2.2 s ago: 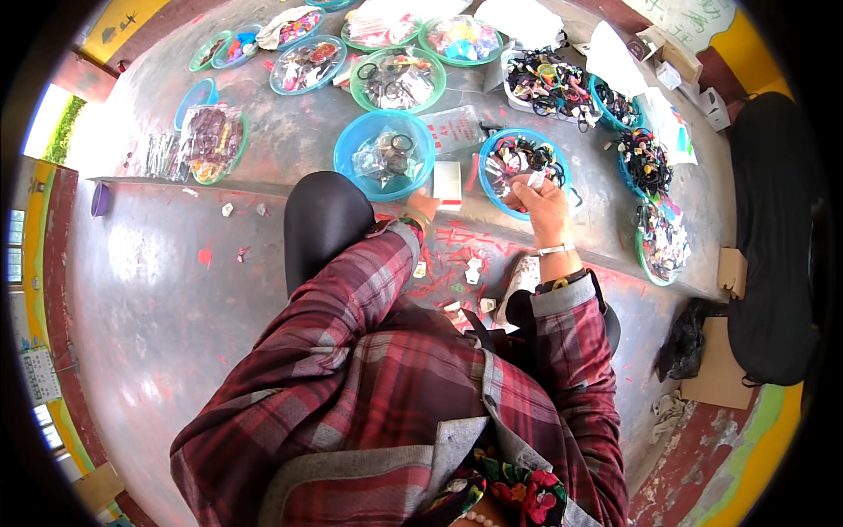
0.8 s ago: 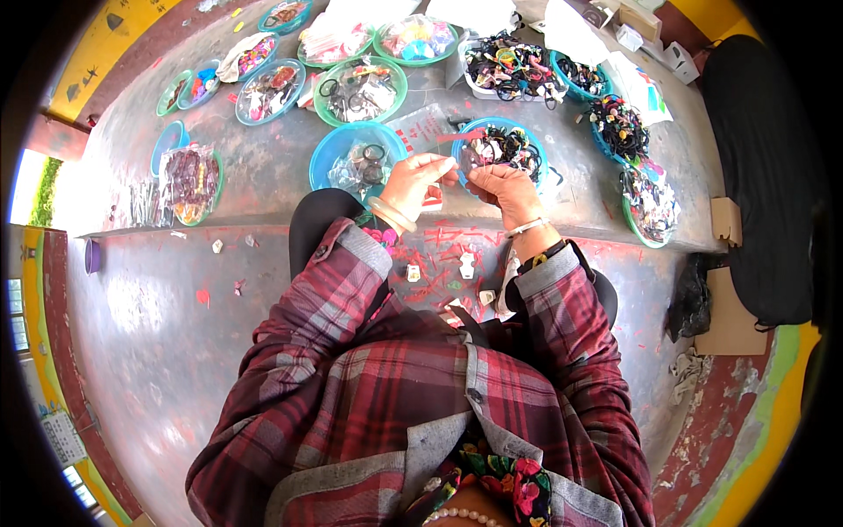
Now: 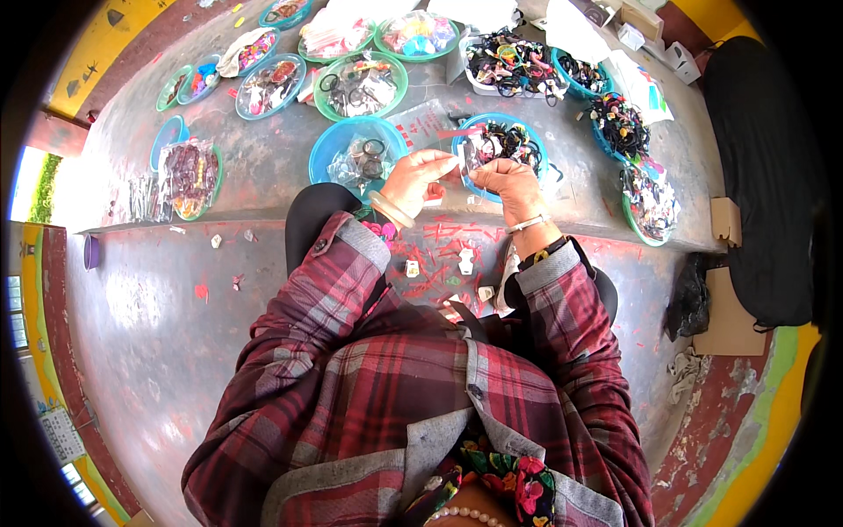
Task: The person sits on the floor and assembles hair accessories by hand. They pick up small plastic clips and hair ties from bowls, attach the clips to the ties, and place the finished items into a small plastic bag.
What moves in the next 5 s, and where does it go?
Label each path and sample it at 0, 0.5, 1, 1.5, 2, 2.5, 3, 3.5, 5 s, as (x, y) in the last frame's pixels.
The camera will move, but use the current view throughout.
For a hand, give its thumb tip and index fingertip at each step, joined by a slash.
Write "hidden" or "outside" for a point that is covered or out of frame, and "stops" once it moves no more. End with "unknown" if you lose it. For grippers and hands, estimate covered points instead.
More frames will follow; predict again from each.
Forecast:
small clear plastic bag with red strip: (464, 152) (464, 154) (462, 158) (462, 151) (462, 172) (466, 165) (465, 174) (460, 172) (451, 158)
left hand: (449, 160)/(456, 162) (452, 163)/(459, 163) (449, 161)/(454, 163) (448, 162)/(452, 162) (460, 181)/(460, 173) (445, 167)/(448, 164) (452, 162)/(462, 164) (447, 159)/(458, 157) (432, 152)/(443, 145)
right hand: (475, 174)/(476, 174) (471, 176)/(482, 176) (465, 181)/(472, 180) (487, 162)/(490, 144) (475, 178)/(475, 171) (480, 162)/(479, 162) (483, 171)/(474, 175) (484, 164)/(465, 172) (509, 143)/(465, 150)

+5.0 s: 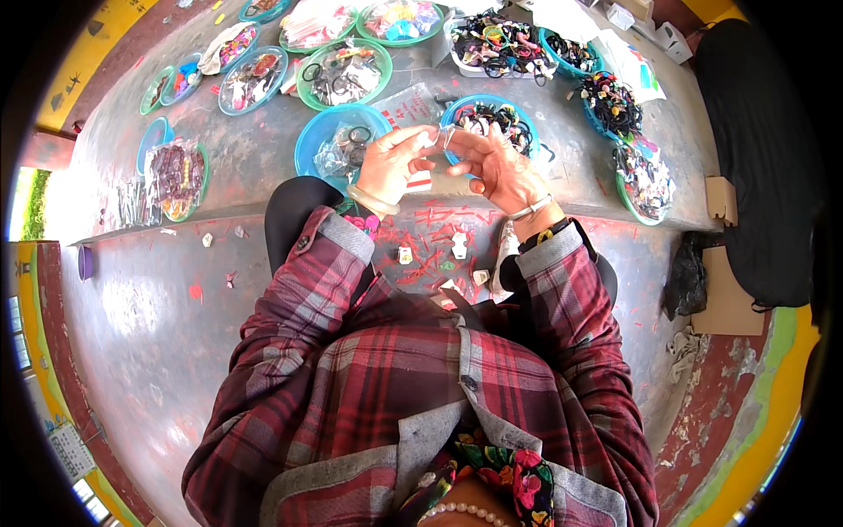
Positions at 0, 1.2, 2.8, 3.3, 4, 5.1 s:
small clear plastic bag with red strip: (439, 141) (438, 136) (430, 137) (437, 135) (429, 144) (454, 156)
black hair tie with charm: hidden hidden hidden hidden (474, 130) (522, 95)
left hand: (419, 136)/(429, 128) (421, 137)/(431, 130) (418, 138)/(423, 134) (420, 139)/(422, 136) (417, 145)/(417, 144) (435, 155)/(437, 155)
right hand: (498, 124)/(453, 132) (472, 148)/(454, 133) (462, 153)/(447, 139) (475, 143)/(475, 140) (483, 131)/(483, 131) (542, 95)/(542, 91)

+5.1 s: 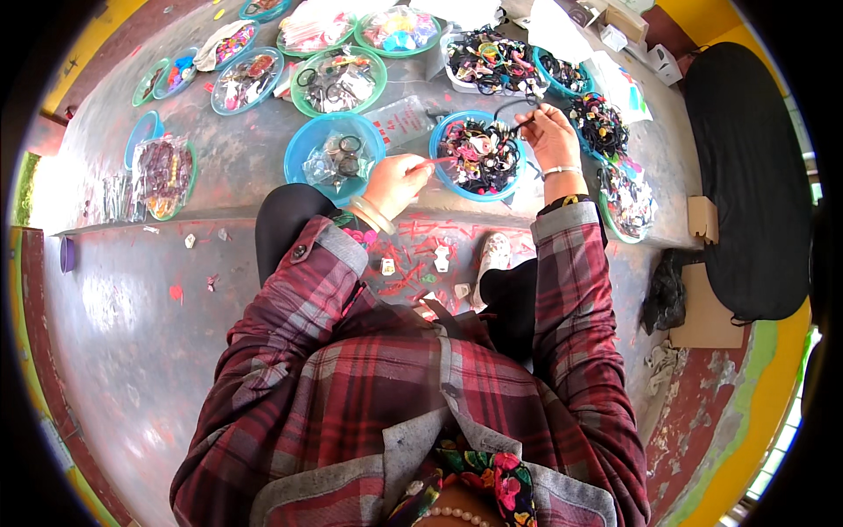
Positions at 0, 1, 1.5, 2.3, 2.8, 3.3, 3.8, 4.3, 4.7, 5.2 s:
small clear plastic bag with red strip: (445, 171) (448, 176) (459, 168) (463, 170) (456, 161) (456, 161) (452, 157) (447, 153) (441, 150) (431, 143)
black hair tie with charm: (515, 115) (520, 115) (515, 123) (463, 135) (446, 131) (445, 139) (449, 136) (450, 130) (449, 134) (451, 137)
left hand: (426, 169)/(428, 169) (433, 176)/(433, 179) (448, 176)/(453, 172) (437, 164)/(451, 156) (425, 159)/(442, 146) (424, 158)/(441, 145) (416, 151)/(429, 138) (412, 149)/(425, 145) (412, 148)/(429, 142) (410, 143)/(423, 135)
right hand: (534, 115)/(535, 112) (536, 102)/(532, 100) (516, 106)/(513, 105) (476, 126)/(466, 125) (459, 140)/(450, 136) (463, 142)/(449, 138) (462, 152)/(459, 129) (469, 135)/(469, 119) (469, 130)/(465, 120) (476, 121)/(469, 127)

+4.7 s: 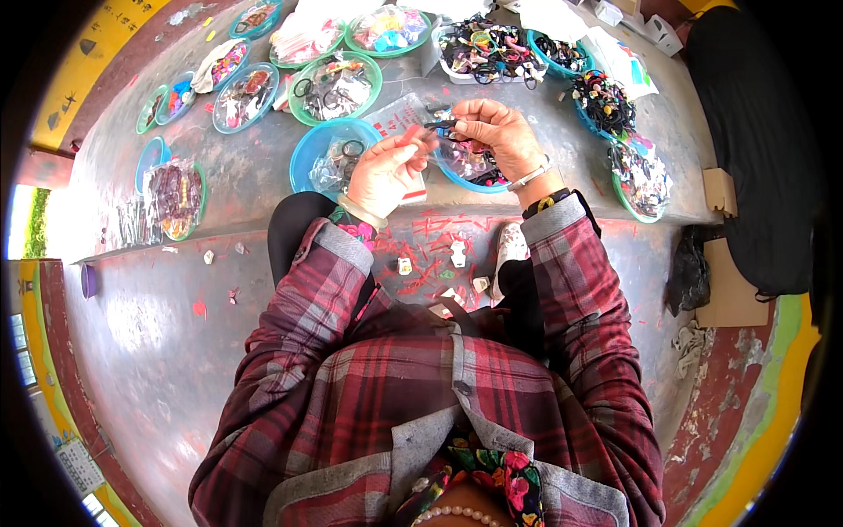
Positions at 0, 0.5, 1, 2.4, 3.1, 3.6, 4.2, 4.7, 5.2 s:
small clear plastic bag with red strip: (436, 146) (426, 140) (429, 146) (424, 143) (428, 151) (422, 144) (431, 155) (426, 152) (469, 124)
black hair tie with charm: (443, 129) (445, 131) (443, 130) (429, 129) (432, 141) (430, 128) (442, 145) (431, 140) (489, 113)
left hand: (406, 148)/(422, 139) (404, 143)/(416, 133) (411, 146)/(420, 135) (396, 140)/(405, 133) (398, 149)/(411, 141) (394, 144)/(404, 135) (402, 153)/(413, 141) (405, 147)/(414, 140) (458, 111)/(466, 105)
right hand: (462, 122)/(457, 113) (468, 112)/(463, 120) (458, 114)/(457, 114) (446, 128)/(449, 135) (450, 136)/(441, 137) (450, 125)/(453, 124) (451, 133)/(447, 133) (447, 130)/(447, 129) (501, 102)/(501, 102)

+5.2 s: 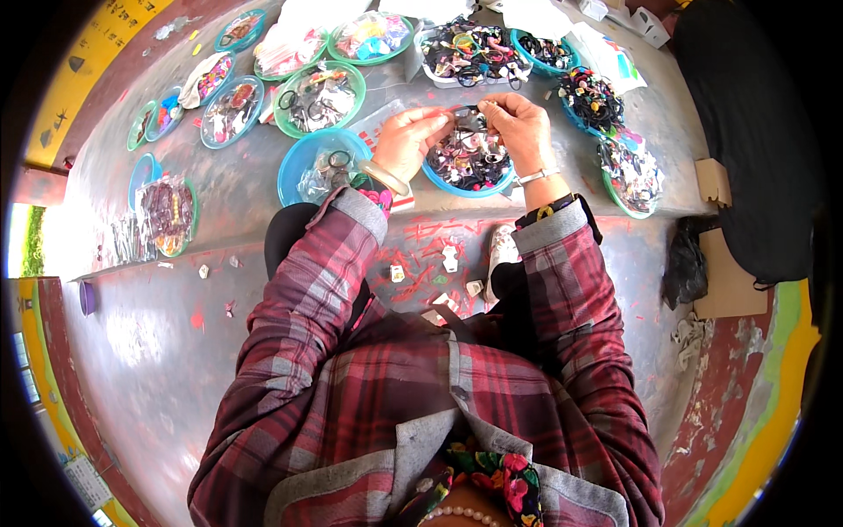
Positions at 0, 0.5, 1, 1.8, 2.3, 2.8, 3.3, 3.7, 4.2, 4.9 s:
small clear plastic bag with red strip: (449, 130) (462, 126) (440, 127) (401, 159) (425, 168) (427, 173) (433, 175) (428, 172) stops
black hair tie with charm: (469, 119) (485, 116) (484, 108) (452, 140) (449, 154) (441, 160) (447, 152) (441, 149) (431, 156) (421, 155)
left hand: (438, 118)/(446, 111) (455, 109)/(463, 103) (429, 114)/(440, 116) (388, 160)/(394, 158) (411, 168)/(415, 164) (422, 172)/(428, 173) (426, 178)/(434, 177) (427, 181)/(430, 178) (430, 182)/(434, 176) (430, 176)/(433, 166)
right hand: (481, 106)/(481, 106) (498, 102)/(504, 105) (501, 98)/(499, 92) (446, 145)/(438, 138) (438, 166)/(438, 156) (435, 167)/(439, 158) (436, 165)/(449, 157) (442, 165)/(448, 160) (442, 175)/(442, 168) (439, 167)/(441, 158)

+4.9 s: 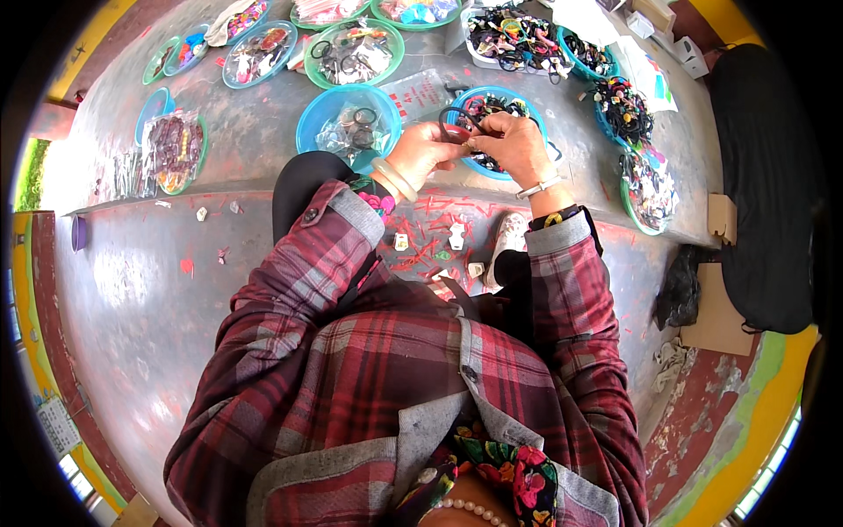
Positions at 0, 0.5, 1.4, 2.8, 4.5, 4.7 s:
black hair tie with charm: (458, 125) (458, 127) (457, 132) (457, 150) stops
right hand: (475, 140)/(478, 132) (475, 135)/(478, 130) (473, 141)/(470, 132) (476, 143)/(471, 135) (469, 150)/(471, 148) (479, 138)/(477, 140)

